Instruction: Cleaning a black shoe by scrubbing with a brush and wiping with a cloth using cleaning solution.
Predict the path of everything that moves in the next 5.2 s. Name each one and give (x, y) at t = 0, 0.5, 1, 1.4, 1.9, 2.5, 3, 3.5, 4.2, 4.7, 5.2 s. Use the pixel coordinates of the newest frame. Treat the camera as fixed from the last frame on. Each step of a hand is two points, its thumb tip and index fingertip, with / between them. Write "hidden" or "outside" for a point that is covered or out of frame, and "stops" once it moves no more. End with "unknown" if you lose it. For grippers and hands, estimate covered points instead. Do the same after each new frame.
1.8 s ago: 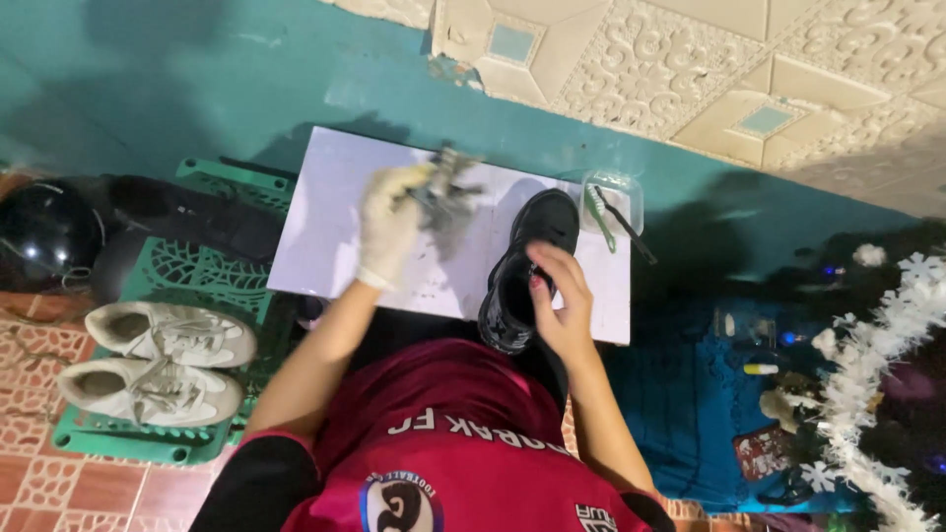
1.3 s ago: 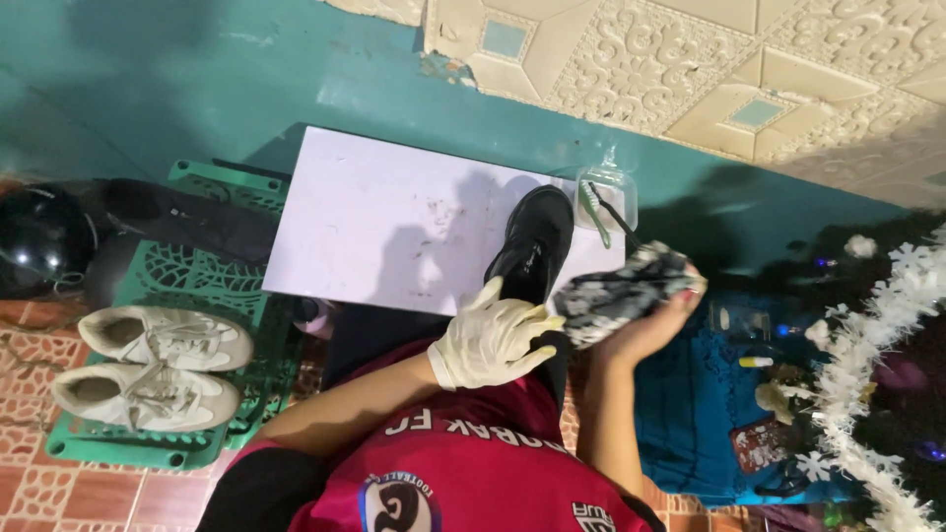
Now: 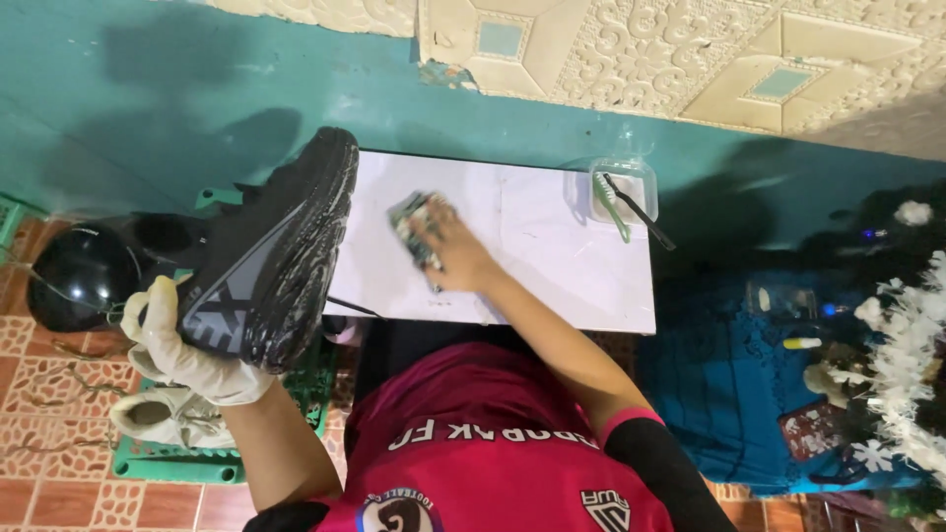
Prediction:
black sneaker: (278, 251) (286, 258) (414, 257) (499, 255) (506, 249) (505, 265) (504, 266) (491, 285) (510, 276) (503, 275) (501, 275)
dark floral cloth: (415, 231) (447, 299) (578, 249) (435, 259) (438, 257) (462, 335) (482, 268) (500, 244) (492, 291) (517, 283) (573, 259)
left hand: (264, 335)/(159, 287) (172, 309)/(163, 323) (344, 235)/(358, 245) (408, 247)/(418, 255) (422, 254)/(446, 258) (426, 251)/(466, 255) (418, 254)/(462, 264) (433, 257)/(446, 267) (431, 267)/(442, 267) (426, 254)/(445, 289) (425, 257)/(446, 293)
right hand: (423, 267)/(409, 217) (471, 320)/(445, 312) (603, 282)/(590, 238) (420, 332)/(405, 291) (434, 293)/(432, 282) (491, 333)/(490, 344) (474, 291)/(489, 295) (509, 234)/(520, 253) (477, 312)/(490, 327) (520, 298)/(528, 309) (585, 258)/(587, 277)

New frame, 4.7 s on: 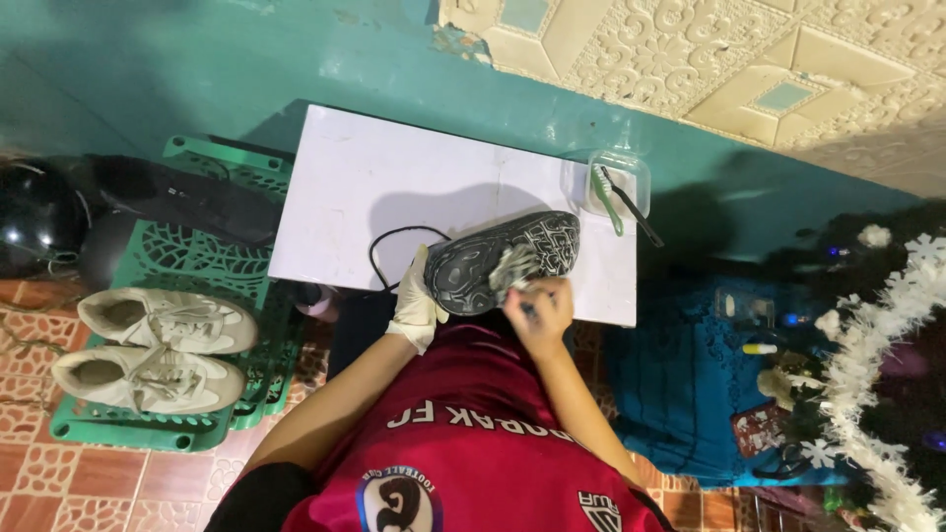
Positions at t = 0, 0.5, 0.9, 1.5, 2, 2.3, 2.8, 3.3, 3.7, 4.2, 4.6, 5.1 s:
dark floral cloth: (516, 270) (571, 252) (584, 238) (532, 234) (535, 266) (547, 229) (563, 248) (598, 232) (569, 241) (585, 257) (575, 226) (583, 254)
left hand: (423, 233)/(440, 270) (422, 236)/(441, 274) (419, 244)/(442, 277) (419, 240)/(441, 260) (420, 234)/(434, 263) (423, 249)/(436, 277) (421, 237)/(433, 257) (425, 248)/(431, 264) (429, 243)/(434, 255) (425, 244)/(427, 244) (425, 242)/(434, 254) (429, 242)/(437, 251)
right hand: (514, 286)/(520, 299) (578, 253)/(578, 272) (605, 232)/(604, 242) (526, 234)/(536, 249) (572, 237)/(567, 227) (538, 235)/(561, 223) (553, 265)/(554, 255) (592, 239)/(590, 236) (561, 253)/(552, 251) (586, 267)/(582, 263) (573, 239)/(574, 230) (584, 261)/(589, 255)

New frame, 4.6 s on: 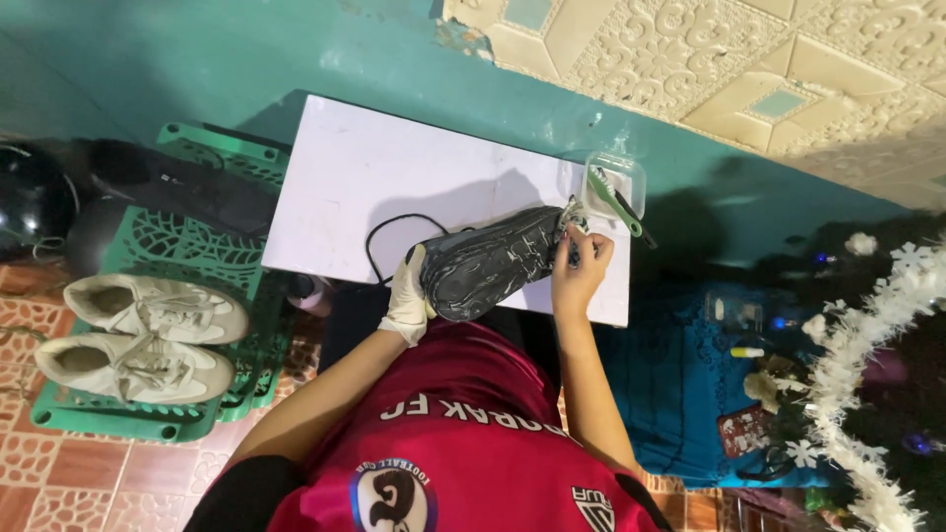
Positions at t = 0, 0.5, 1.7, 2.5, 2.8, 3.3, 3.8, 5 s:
dark floral cloth: (572, 226) (579, 255) (561, 281) (534, 284) (554, 282) (540, 252) (550, 266) (543, 251)
right hand: (569, 239)/(570, 229) (579, 261)/(585, 255) (573, 260)/(572, 250) (529, 290)/(539, 278) (555, 294)/(559, 280) (534, 260)/(529, 245) (547, 278)/(542, 264) (535, 247)/(542, 234)

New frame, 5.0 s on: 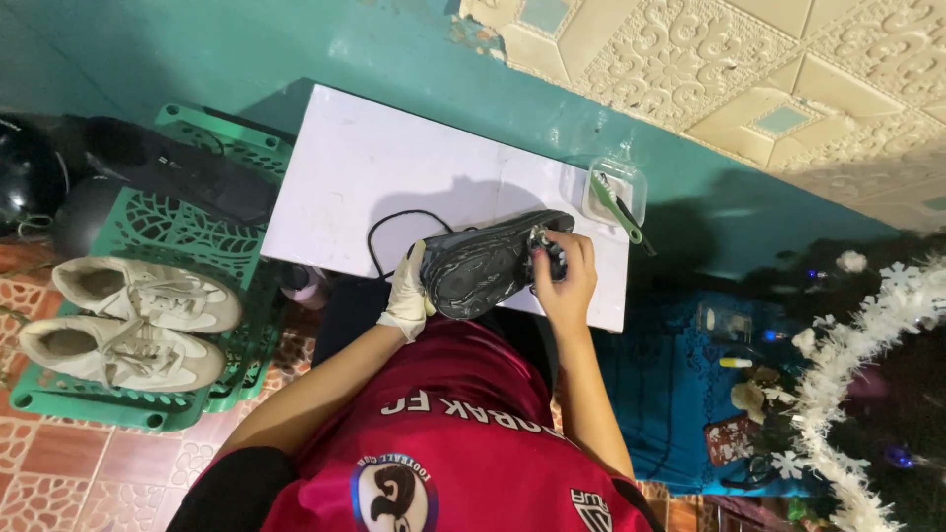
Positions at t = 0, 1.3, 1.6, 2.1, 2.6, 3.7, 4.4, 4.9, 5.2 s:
dark floral cloth: (545, 251) (557, 280) (575, 247) (568, 258) (578, 277) (574, 271) (578, 255) (578, 263) (598, 257)
right hand: (538, 247)/(545, 234) (554, 282)/(551, 277) (575, 252)/(573, 242) (563, 265)/(559, 255) (586, 262)/(587, 255) (569, 258)/(569, 252) (577, 237)/(576, 229) (574, 248)/(574, 241) (600, 242)/(605, 233)

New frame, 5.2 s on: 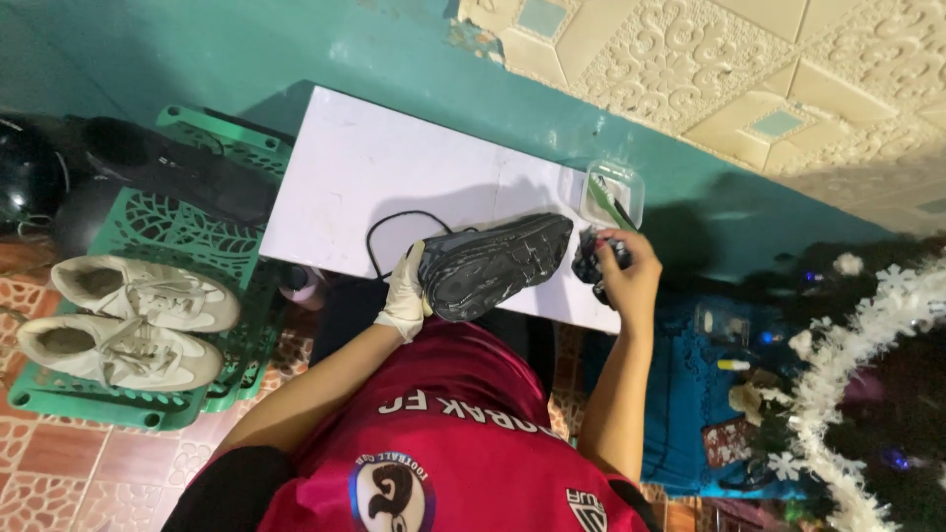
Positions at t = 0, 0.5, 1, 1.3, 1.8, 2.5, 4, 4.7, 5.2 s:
dark floral cloth: (597, 259) (547, 252) (543, 245) (544, 263) (548, 288) (553, 291) (557, 290) (552, 283) (564, 276)
left hand: (423, 235)/(433, 244) (419, 242)/(428, 251) (424, 234)/(435, 243) (421, 239)/(428, 244) (422, 240)/(425, 245) (429, 240)/(413, 245) stops
right hand: (599, 245)/(604, 235) (540, 247)/(543, 239) (537, 258)/(531, 248) (540, 269)/(536, 256) (547, 284)/(545, 275) (552, 290)/(553, 279) (553, 283)/(554, 274) (552, 278)/(561, 272) (559, 271)/(568, 268)

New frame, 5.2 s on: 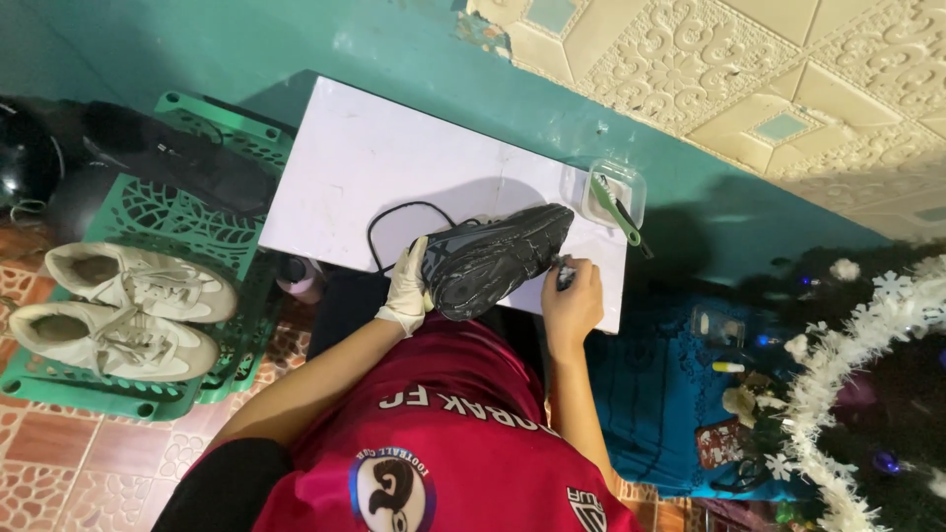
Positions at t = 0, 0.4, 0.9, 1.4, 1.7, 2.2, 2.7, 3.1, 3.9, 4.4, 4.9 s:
dark floral cloth: (563, 275) (551, 279) (529, 281) (518, 314) (516, 318) (518, 311) (515, 312) (524, 298) (516, 309) (479, 306) (532, 270)
left hand: (422, 237)/(410, 243) (423, 233)/(416, 239) (422, 228)/(432, 234) (420, 233)/(406, 242) (421, 231)/(405, 242) (419, 230)/(404, 242) (419, 230)/(408, 237) (421, 231)/(411, 238) (419, 225)/(421, 232) (424, 221)/(429, 223) (417, 231)/(420, 232)
right hand: (557, 270)/(567, 267) (548, 275)/(559, 268) (520, 281)/(526, 272) (507, 313)/(506, 302) (507, 318)/(504, 307) (515, 298)/(518, 290) (516, 291)/(533, 283) (529, 278)/(547, 270) (507, 301)/(514, 286) (469, 300)/(477, 297) (529, 268)/(537, 266)

